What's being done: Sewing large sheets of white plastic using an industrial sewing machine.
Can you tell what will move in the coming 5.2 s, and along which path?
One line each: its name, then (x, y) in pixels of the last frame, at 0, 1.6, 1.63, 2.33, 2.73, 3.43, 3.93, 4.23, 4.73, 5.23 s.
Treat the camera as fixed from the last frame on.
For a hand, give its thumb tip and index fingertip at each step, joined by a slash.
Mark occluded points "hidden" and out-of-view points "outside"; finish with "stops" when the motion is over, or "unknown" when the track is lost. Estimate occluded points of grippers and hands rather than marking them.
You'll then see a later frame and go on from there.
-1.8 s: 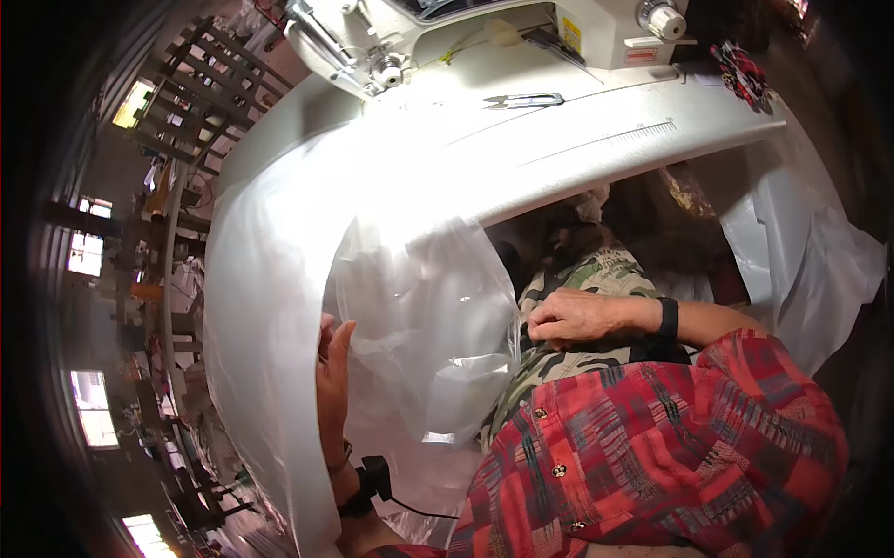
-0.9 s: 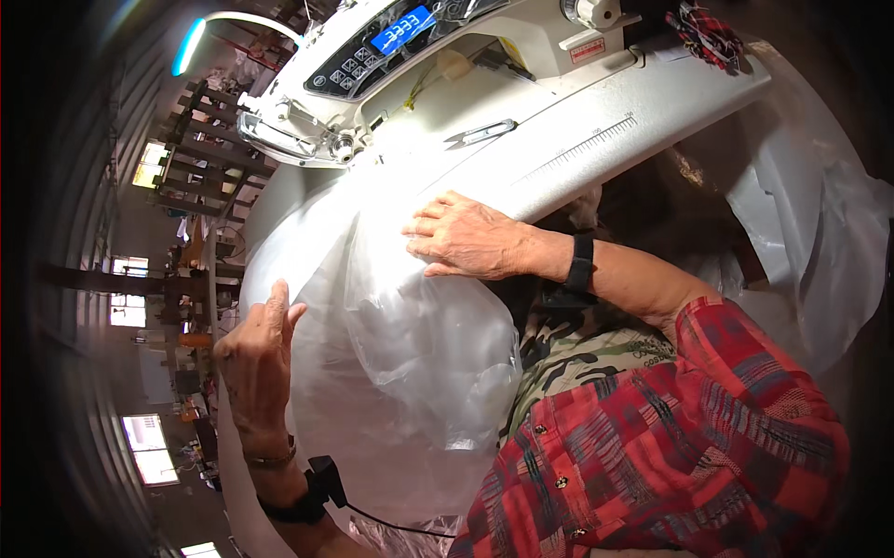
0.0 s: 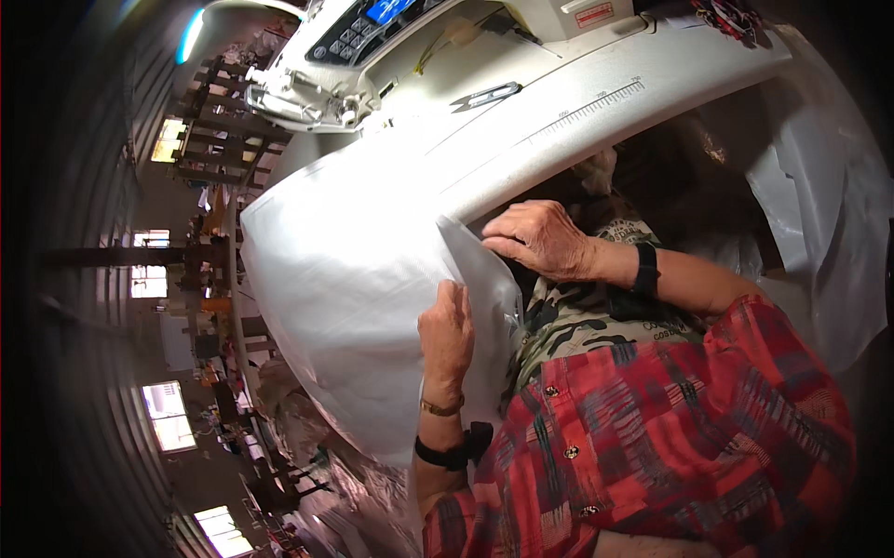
large white plastic sheet with clear liner: (363, 300) (352, 287) (351, 295) (341, 308) (342, 305) (345, 304) (358, 290) (353, 287) (344, 291) (352, 284)
left hand: (466, 290)/(459, 299) (448, 299)/(453, 312) (448, 298)/(453, 312) (455, 290)/(462, 291) (456, 289)/(461, 291) (464, 285)/(468, 288) (467, 290)/(464, 299) (461, 293)/(458, 305) (459, 295)/(462, 304) (454, 304)/(456, 312)
right hand: (489, 250)/(491, 238) (470, 312)/(482, 306) (470, 307)/(483, 301) (466, 296)/(462, 303) (474, 300)/(469, 306) (474, 284)/(474, 287) (497, 272)/(510, 255) (486, 265)/(495, 254) (474, 329)/(488, 322) (481, 350)/(496, 340)

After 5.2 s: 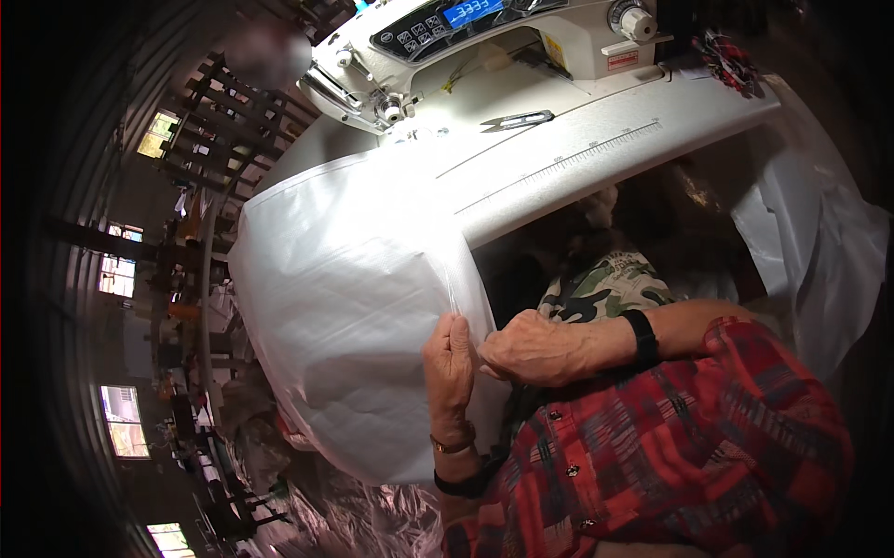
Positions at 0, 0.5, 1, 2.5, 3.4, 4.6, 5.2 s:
large white plastic sheet with clear liner: (356, 293) (330, 286) (337, 291) (329, 269) (354, 314) (361, 315) (372, 309)
left hand: (464, 322)/(465, 332) (421, 320)/(419, 323) (440, 343)/(440, 343) (430, 345)/(426, 330) (459, 334)/(436, 309) (445, 334)/(432, 305) (503, 313)/(496, 286)
right hand: (491, 370)/(505, 360) (427, 323)/(430, 322) (450, 352)/(456, 346) (424, 192)/(423, 187) (421, 176)/(420, 173) (429, 166)/(424, 169) (439, 173)/(435, 147)

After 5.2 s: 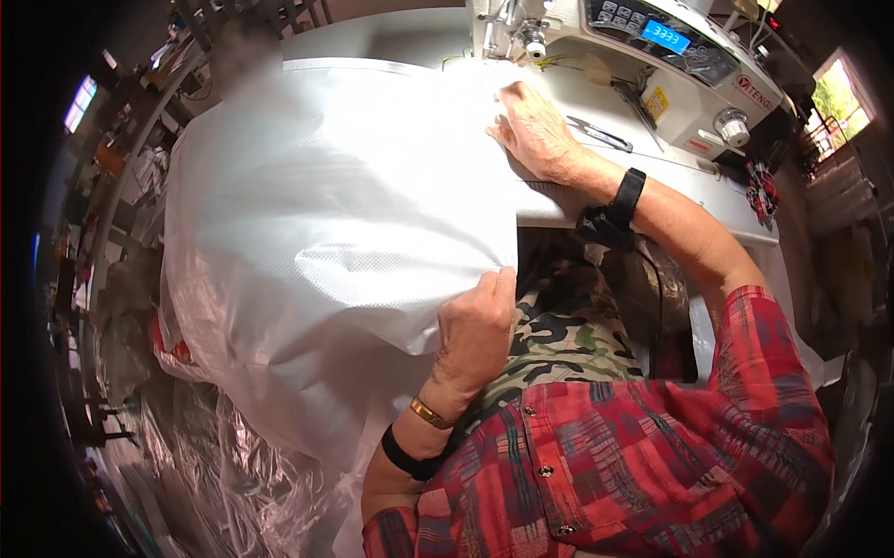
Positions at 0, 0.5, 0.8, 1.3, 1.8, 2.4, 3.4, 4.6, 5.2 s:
large white plastic sheet with clear liner: (342, 237) (346, 231) (353, 229) (347, 235) (342, 225) (332, 177) (335, 151) (331, 244) (412, 235)
left hand: (503, 303)/(510, 272) (503, 304)/(508, 272) (500, 294)/(505, 267) (500, 252)/(501, 235) (501, 258)/(503, 262) (485, 182)/(485, 182) (362, 194)/(339, 159) (379, 187)/(357, 149) (369, 187)/(353, 156)
right hand: (491, 131)/(501, 105) (491, 135)/(499, 115) (488, 130)/(498, 119) (493, 120)/(495, 110) (500, 153)/(489, 136) (498, 144)/(495, 131) (450, 278)/(447, 261) (444, 332)/(458, 323) (585, 299)/(597, 309)

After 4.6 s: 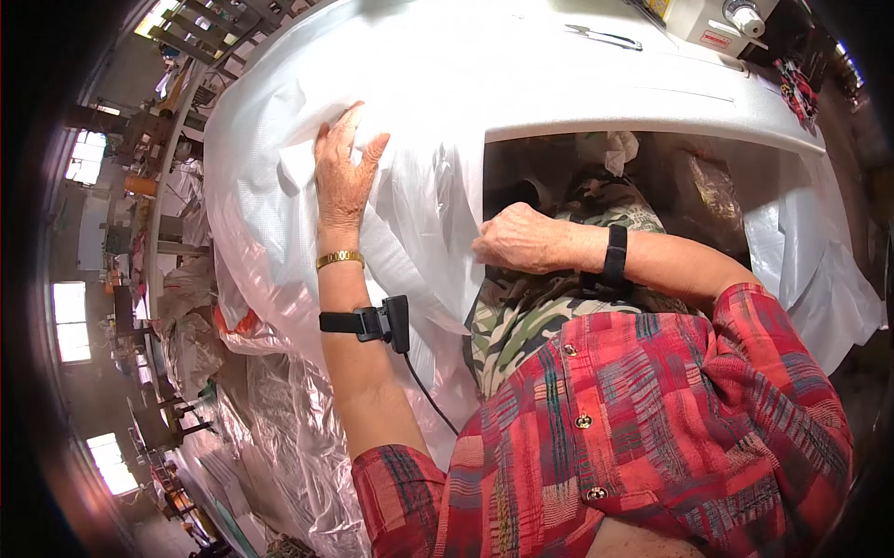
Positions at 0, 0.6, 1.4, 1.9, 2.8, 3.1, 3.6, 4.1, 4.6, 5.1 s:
large white plastic sheet with clear liner: (356, 195) (426, 171) (418, 173) (442, 180) (426, 175) (436, 185) (424, 215) (420, 227) (424, 208) (443, 170)
left hand: (390, 135)/(364, 107) (380, 137)/(362, 114) (325, 199)/(323, 214) (410, 199)/(409, 207) (406, 186)/(401, 203) (390, 197)/(385, 220) (402, 189)/(395, 207) (416, 193)/(408, 208) (458, 222)/(449, 242) (514, 266)/(508, 268)
right hand: (481, 262)/(495, 252) (616, 213)/(632, 223) (496, 259)/(491, 273) (515, 204)/(536, 188) (492, 255)/(512, 238) (543, 293)/(553, 280) (534, 267)/(502, 259) (523, 291)/(524, 283) (588, 306)/(599, 291) (524, 344)/(533, 328)

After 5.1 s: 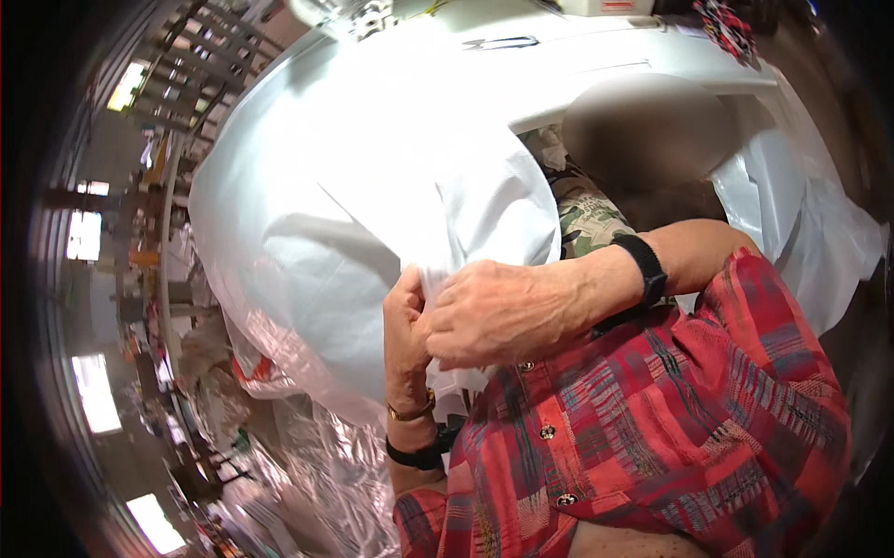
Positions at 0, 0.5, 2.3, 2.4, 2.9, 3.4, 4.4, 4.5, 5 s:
large white plastic sheet with clear liner: (363, 216) (357, 207) (320, 224) (319, 218) (293, 222) (306, 251) (295, 265) (300, 265) (299, 209)
left hand: (446, 284)/(444, 287) (411, 273)/(418, 265) (432, 270)/(433, 281) (395, 277)/(394, 285) (389, 292)/(389, 289) (416, 289)/(414, 273) (412, 265)/(398, 243) (412, 266)/(398, 238) (445, 254)/(446, 240)
right hand: (460, 353)/(466, 338) (446, 356)/(449, 343) (468, 324)/(475, 306) (442, 257)/(449, 242) (401, 320)/(408, 309) (402, 172)/(401, 166) (410, 128)/(411, 115) (404, 118)/(409, 104) (403, 112)/(406, 83)

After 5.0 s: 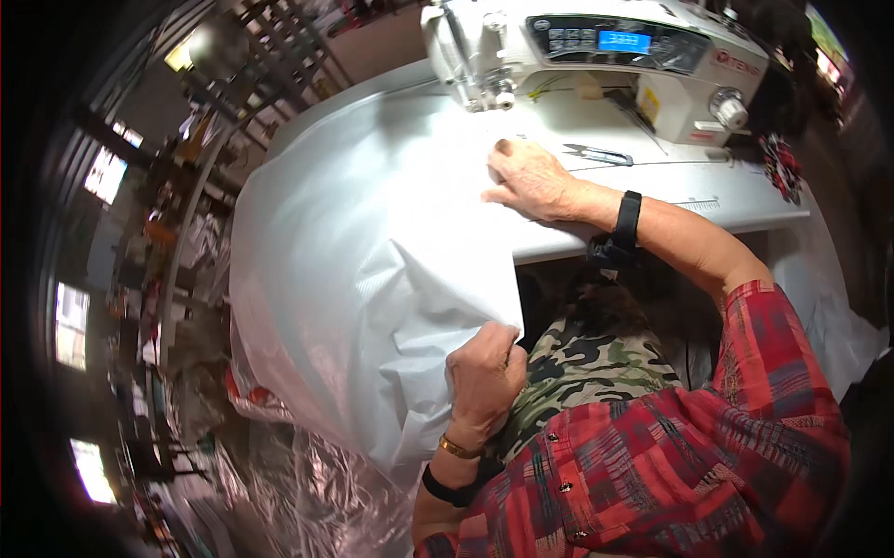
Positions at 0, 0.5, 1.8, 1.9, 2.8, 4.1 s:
large white plastic sheet with clear liner: (370, 265) (356, 244) (364, 278) (362, 281) (424, 283) (412, 290)
left hand: (512, 347)/(515, 334) (502, 267)/(491, 276) (400, 235)/(389, 222) (403, 234)/(391, 221) (437, 297)/(428, 238) (494, 325)/(495, 324)
right hand: (489, 196)/(497, 167) (489, 200)/(495, 175) (473, 337)/(497, 338) (468, 336)/(491, 340) (537, 284)/(530, 261) (517, 413)/(535, 401)

